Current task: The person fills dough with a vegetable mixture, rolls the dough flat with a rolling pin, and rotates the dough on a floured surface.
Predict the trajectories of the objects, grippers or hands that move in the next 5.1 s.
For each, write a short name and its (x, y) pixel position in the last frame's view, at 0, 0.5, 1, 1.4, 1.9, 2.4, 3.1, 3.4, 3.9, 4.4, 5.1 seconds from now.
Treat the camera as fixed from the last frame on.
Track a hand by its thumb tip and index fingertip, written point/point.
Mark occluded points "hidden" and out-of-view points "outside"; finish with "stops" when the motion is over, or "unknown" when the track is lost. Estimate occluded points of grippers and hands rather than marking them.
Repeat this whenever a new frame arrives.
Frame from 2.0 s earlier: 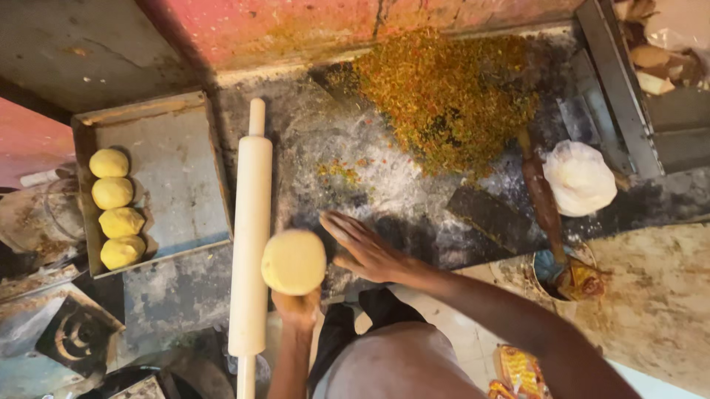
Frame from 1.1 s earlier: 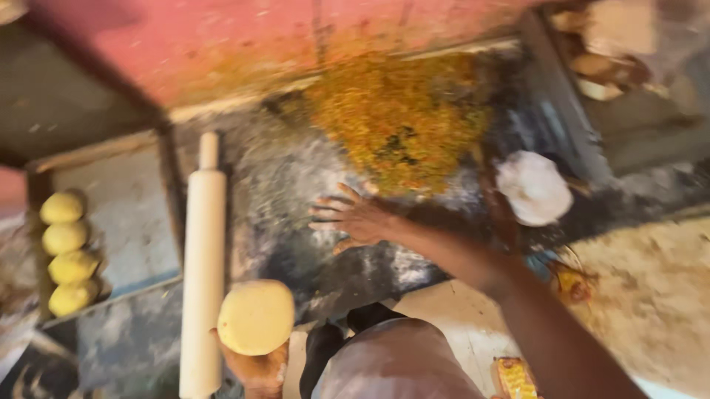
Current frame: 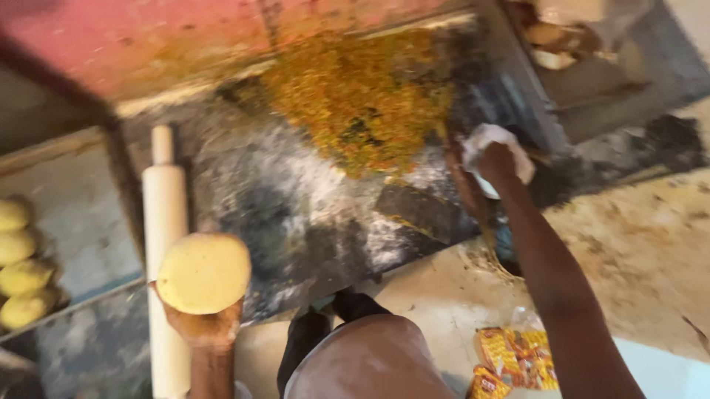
thick round filled dough disc: (204, 273) (162, 323) (162, 303) (258, 250) (273, 236) (261, 234) (264, 227) (266, 229) (276, 221) (265, 226) (270, 239)
left hand: (148, 289)/(193, 248) (98, 346)/(142, 302) (101, 317)/(145, 280) (209, 231)/(261, 227) (214, 265)/(244, 244) (193, 257)/(229, 232) (197, 233)/(234, 216) (198, 242)/(240, 223) (205, 253)/(240, 230) (188, 240)/(228, 223) (219, 277)/(236, 254)
right hand: (502, 154)/(502, 152) (494, 154)/(496, 149) (305, 224)/(307, 208) (252, 246)/(248, 216) (233, 232)/(234, 191) (266, 199)/(270, 171) (257, 208)/(262, 174) (217, 203)/(226, 159) (224, 212)/(237, 176) (249, 184)/(263, 148) (243, 213)/(249, 202)

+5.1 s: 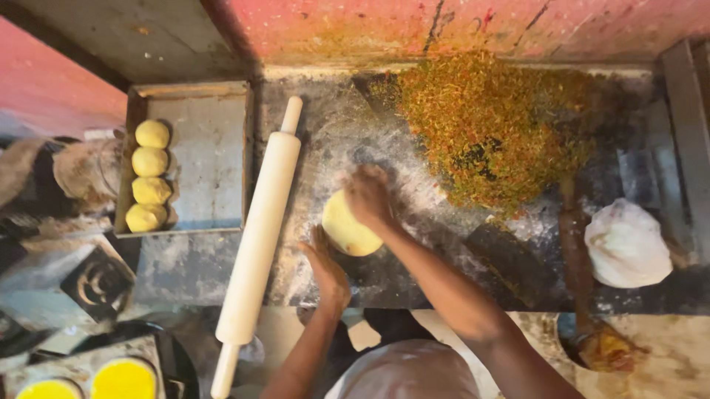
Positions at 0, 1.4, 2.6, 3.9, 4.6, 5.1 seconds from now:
thick round filled dough disc: (354, 222) (363, 212) (363, 214) (362, 209) (354, 215) (343, 210)
left hand: (303, 243)/(316, 224) (288, 213)/(324, 198) (359, 262)/(340, 231) (365, 278)/(350, 240) (311, 254)/(283, 228) (22, 3)/outside
right hand: (339, 188)/(345, 179) (348, 185)/(364, 147) (332, 201)/(342, 166) (301, 166)/(321, 133) (303, 203)/(314, 166) (310, 198)/(317, 180)

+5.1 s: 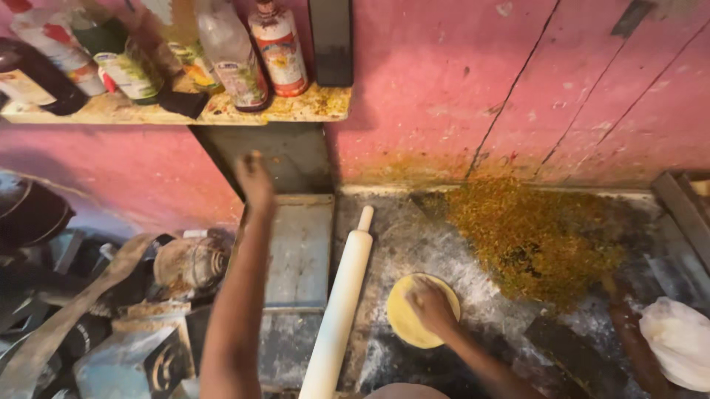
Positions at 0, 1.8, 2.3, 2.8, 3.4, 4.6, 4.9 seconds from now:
thick round filled dough disc: (423, 310) (480, 317) (480, 317) (486, 302) (438, 308) (441, 358) outside
dark metal baking tray: (272, 161) outside outside outside stops
right hand: (406, 291)/(411, 277) outside outside (469, 297)/(482, 261) (443, 288)/(451, 267) (448, 349)/(442, 333) (467, 395)/(459, 377)

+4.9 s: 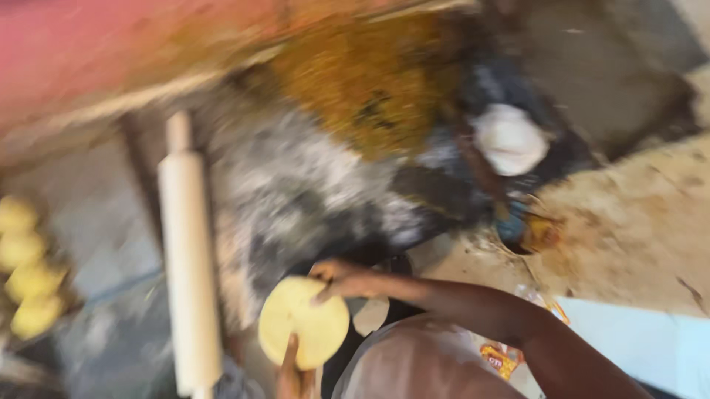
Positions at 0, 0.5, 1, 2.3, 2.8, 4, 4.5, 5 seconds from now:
thick round filled dough disc: (304, 323) (539, 80) (564, 18) hidden (494, 1) stops
yellow dough piece: (37, 315) hidden hidden outside (278, 217) (268, 222) stops
large white rolling pin: (190, 272) (190, 272) (190, 272) (150, 264) (162, 282) (211, 260) (231, 269) (229, 298)
left hand: (295, 335)/(295, 328) (467, 118)/(455, 105) (502, 79)/(487, 61) (162, 307)/(133, 306) (178, 293)/(133, 308) (225, 281)/(179, 263) (228, 258)/(158, 233) (240, 317)/(195, 297)
right hand: (314, 304)/(306, 287) (553, 80)/(542, 66) (561, 18)/(568, 5) outside (298, 226)/(291, 193) (253, 155)/(248, 149) (276, 151)/(278, 146) (307, 155)/(306, 128)

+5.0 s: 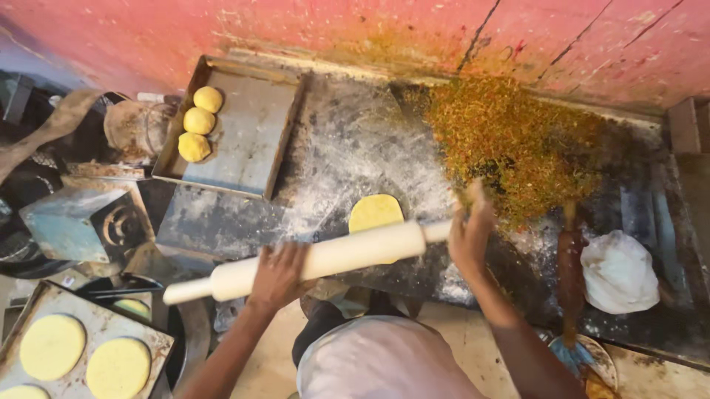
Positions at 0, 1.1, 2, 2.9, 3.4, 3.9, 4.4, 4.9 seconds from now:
yellow dough piece: (376, 226) (333, 195) (378, 238) (369, 228) (369, 228) (371, 238) (375, 243) (375, 237)
large white rolling pin: (318, 260) (236, 224) (279, 246) (314, 227) (325, 270) (271, 242) (272, 251) (343, 272)
left hand: (316, 280)/(301, 242) (273, 247)/(244, 237) (294, 258)/(262, 250) (309, 220)/(280, 182) (318, 290)/(309, 250) (292, 258)/(261, 244) (295, 261)/(263, 252) (338, 296)/(323, 260)
right hand: (461, 207)/(472, 187) (325, 216)/(319, 209) (323, 222)/(346, 181) (402, 163)/(416, 179) (431, 232)/(432, 233) (367, 211)/(372, 198) (393, 245)/(403, 220) (442, 204)/(444, 201)

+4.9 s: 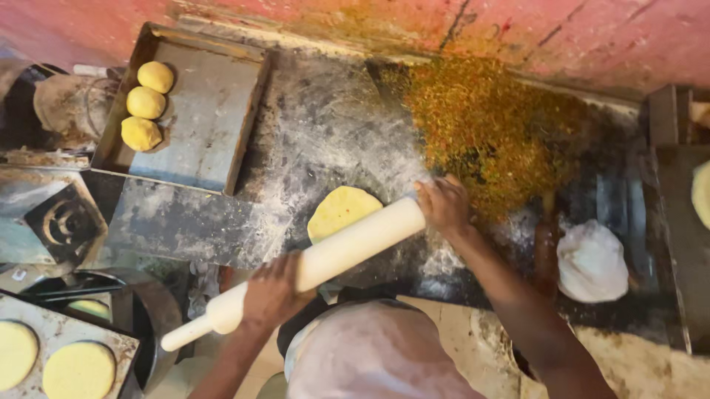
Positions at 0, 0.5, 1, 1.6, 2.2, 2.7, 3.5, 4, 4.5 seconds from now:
yellow dough piece: (345, 223) (345, 223) (345, 223) (345, 223) (345, 223) (352, 222) (314, 245) (241, 197) (228, 191)
large white rolling pin: (316, 265) (306, 199) (320, 239) (311, 205) (297, 254) (244, 230) (255, 197) stops
left hand: (312, 288)/(294, 252) (274, 165)/(239, 143) (303, 247)/(281, 223) (319, 212)/(289, 180) (292, 279)/(269, 247) (286, 234)/(266, 207) (323, 247)/(336, 231) (241, 196)/(243, 175) (223, 189)/(234, 161)
right hand: (417, 189)/(419, 185) (391, 127)/(394, 127) (423, 182)/(426, 186) (405, 145)/(408, 150) (423, 187)/(439, 173) (364, 206)/(370, 200) (563, 248)/(564, 247) (574, 247)/(581, 247) (441, 228)/(446, 218)

